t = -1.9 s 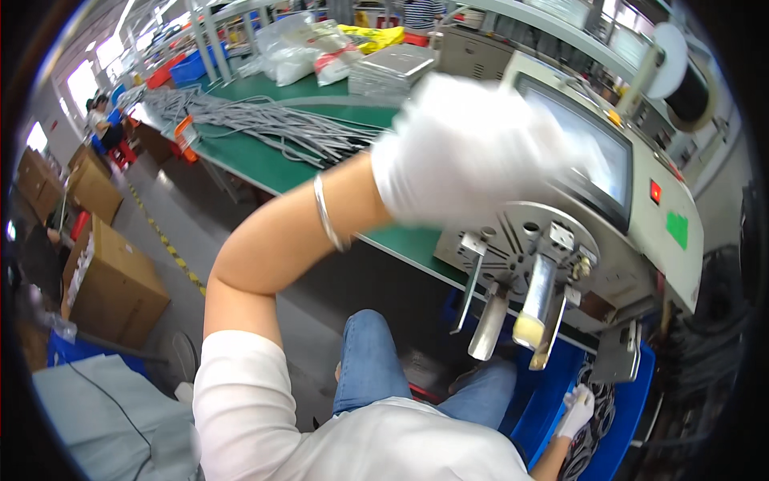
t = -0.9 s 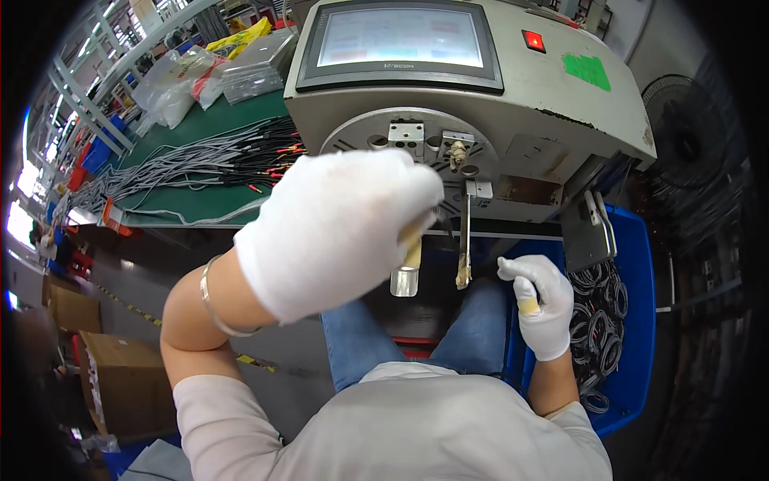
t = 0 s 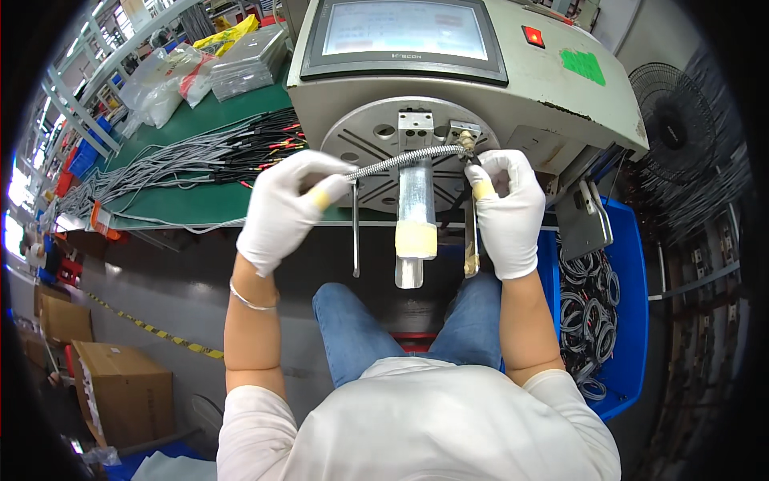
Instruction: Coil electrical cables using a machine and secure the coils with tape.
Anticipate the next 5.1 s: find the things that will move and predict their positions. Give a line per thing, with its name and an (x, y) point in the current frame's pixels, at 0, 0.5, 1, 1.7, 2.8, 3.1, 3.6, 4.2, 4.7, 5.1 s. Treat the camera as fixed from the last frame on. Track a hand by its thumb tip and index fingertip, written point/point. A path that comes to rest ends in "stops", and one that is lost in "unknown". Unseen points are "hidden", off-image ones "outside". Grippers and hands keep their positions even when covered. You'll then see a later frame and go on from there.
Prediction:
grey braided cable with red and black plugs: (373, 168) (335, 189) (326, 164) (333, 193) (407, 185) (408, 193) (409, 205) (410, 207) (408, 276) (414, 337)
left hand: (342, 180)/(343, 170) (300, 209)/(302, 205) (285, 213)/(287, 203) (299, 215)/(301, 210) (282, 244)/(283, 241) (284, 246)/(285, 240) (306, 244)/(307, 234) (362, 258)/(334, 186) (379, 258)/(334, 215) (396, 313)/(402, 296)
right hand: (471, 168)/(482, 169) (482, 166)/(497, 155) (474, 166)/(485, 157) (526, 180)/(519, 172) (556, 217)/(550, 214) unknown

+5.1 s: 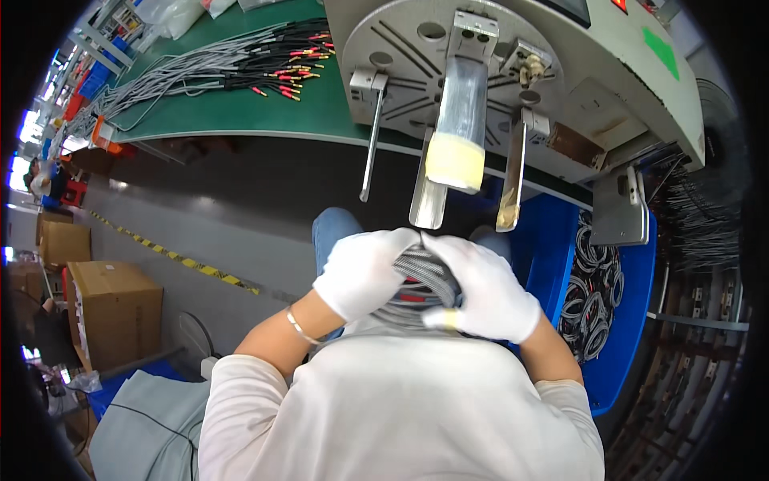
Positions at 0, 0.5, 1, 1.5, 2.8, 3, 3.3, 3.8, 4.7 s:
grey braided cable with red and black plugs: (417, 289) (454, 276) (520, 284) (579, 327) (642, 184) (647, 182) (616, 290) (562, 273) (527, 254)
left hand: (401, 256)/(411, 237) (447, 276)/(441, 271) (516, 273)/(505, 274) (586, 304)/(572, 307) (629, 165)/(617, 145) (629, 170)/(624, 155) (585, 243)/(605, 214) (537, 272)/(554, 223) (528, 246)/(520, 230)
right hand: (433, 308)/(444, 257) (463, 257)/(475, 251) (540, 262)/(529, 263) (591, 304)/(607, 255) (639, 173)/(639, 165) (643, 180)/(645, 172) (651, 236)/(661, 215) (587, 267)/(584, 245) (542, 239)/(545, 230)

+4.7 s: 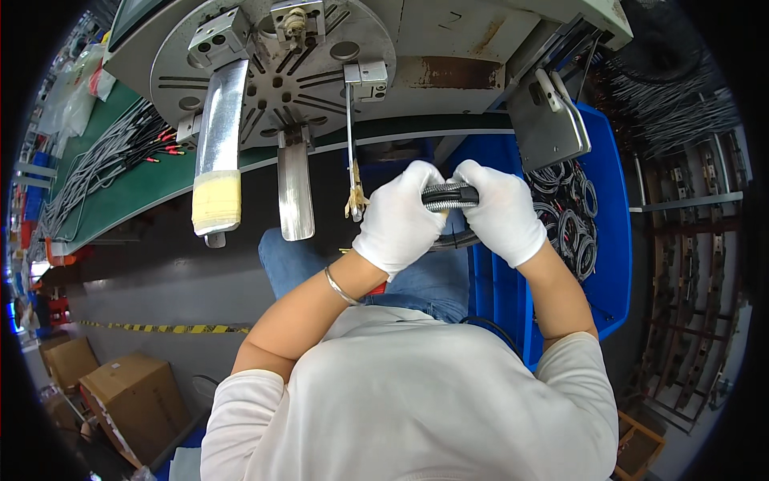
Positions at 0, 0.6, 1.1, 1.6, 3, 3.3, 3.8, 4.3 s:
grey braided cable with red and black plugs: (451, 210) (454, 215) (440, 221) (440, 225) (604, 113) (580, 52) (566, 60) (595, 116)
left hand: (448, 201)/(434, 187) (449, 198)/(430, 195) (440, 220)/(428, 217) (447, 223)/(430, 236) (579, 145)/(569, 133) (546, 64)/(540, 71) (534, 65)/(526, 60) (552, 138)/(546, 136)
right hand: (463, 188)/(462, 178) (461, 189)/(461, 185) (451, 195)/(445, 188) (449, 200)/(445, 193) (608, 114)/(600, 114) (576, 55)/(565, 62) (563, 53)/(556, 56) (632, 136)/(636, 111)

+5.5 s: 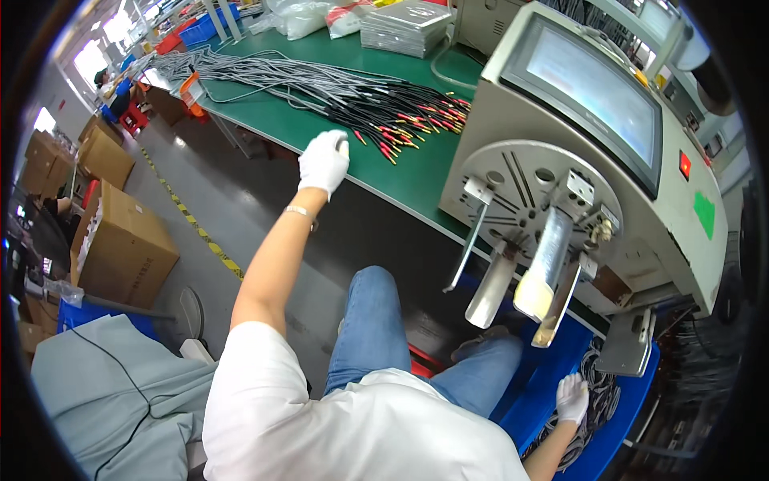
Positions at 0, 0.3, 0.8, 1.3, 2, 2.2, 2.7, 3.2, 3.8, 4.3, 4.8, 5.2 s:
grey braided cable with red and black plugs: hidden hidden (324, 81) (342, 94) (422, 159) (443, 173) (516, 192) (449, 195) (505, 213) (515, 234) (513, 242) (509, 253)
left hand: (346, 143)/(345, 136) (343, 97)/(341, 83) (358, 54)/(359, 54) (645, 268)/(628, 212) (577, 239)/(589, 240) (580, 224)/(595, 225) (476, 189)/(471, 179) (393, 193)/(391, 189) (369, 200)/(363, 197) (369, 208)/(364, 206) (378, 218)/(372, 215) (398, 228)/(394, 219)
right hand: (589, 382)/(580, 375) (570, 420)/(565, 422) (576, 434)/(571, 435) (622, 398)/(613, 386) (629, 330)/(629, 317) (583, 267)/(596, 267) (583, 251)/(592, 256) (603, 285)/(603, 282) (598, 346)/(591, 344) (600, 348)/(592, 347) unknown

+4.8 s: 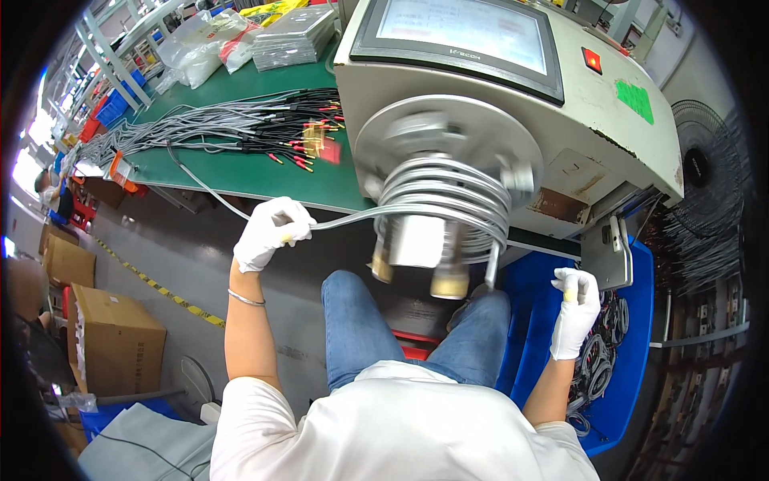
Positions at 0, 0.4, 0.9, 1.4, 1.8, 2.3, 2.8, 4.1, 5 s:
grey braided cable with red and black plugs: (442, 202) (436, 215) (439, 216) (406, 345) (459, 343) (530, 329) (570, 341) (633, 216) (612, 335)
left hand: (305, 228)/(298, 227) (318, 232)/(314, 224) (397, 233)/(376, 151) (374, 307)/(377, 288) (439, 343)/(446, 331) (524, 304)/(518, 294) (560, 316)/(556, 313) (619, 216)/(618, 196) (576, 278)/(580, 255)

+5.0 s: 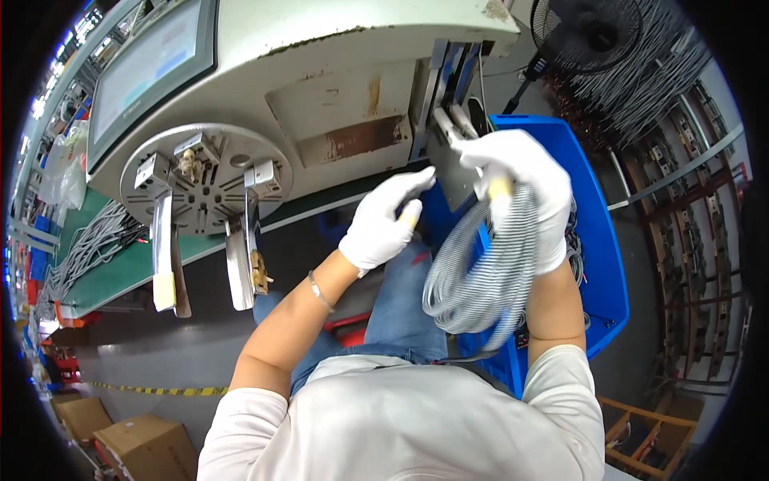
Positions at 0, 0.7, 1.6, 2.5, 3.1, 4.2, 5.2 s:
grey braided cable with red and black plugs: (483, 262) (437, 267) (436, 262) (495, 76) (473, 83) (572, 279) hidden
left hand: (428, 203)/(429, 173) (418, 272)/(416, 250) (440, 279)/(434, 268) (483, 110)/(475, 113) (438, 92)/(438, 104) (360, 293)/(364, 276) (125, 224)/(124, 219)
right hand: (480, 181)/(468, 151) (447, 245)/(443, 234) (437, 254)/(426, 237) (525, 70)/(508, 58) (481, 78)/(477, 90) (588, 275)/(586, 277) (548, 279)/(547, 282)

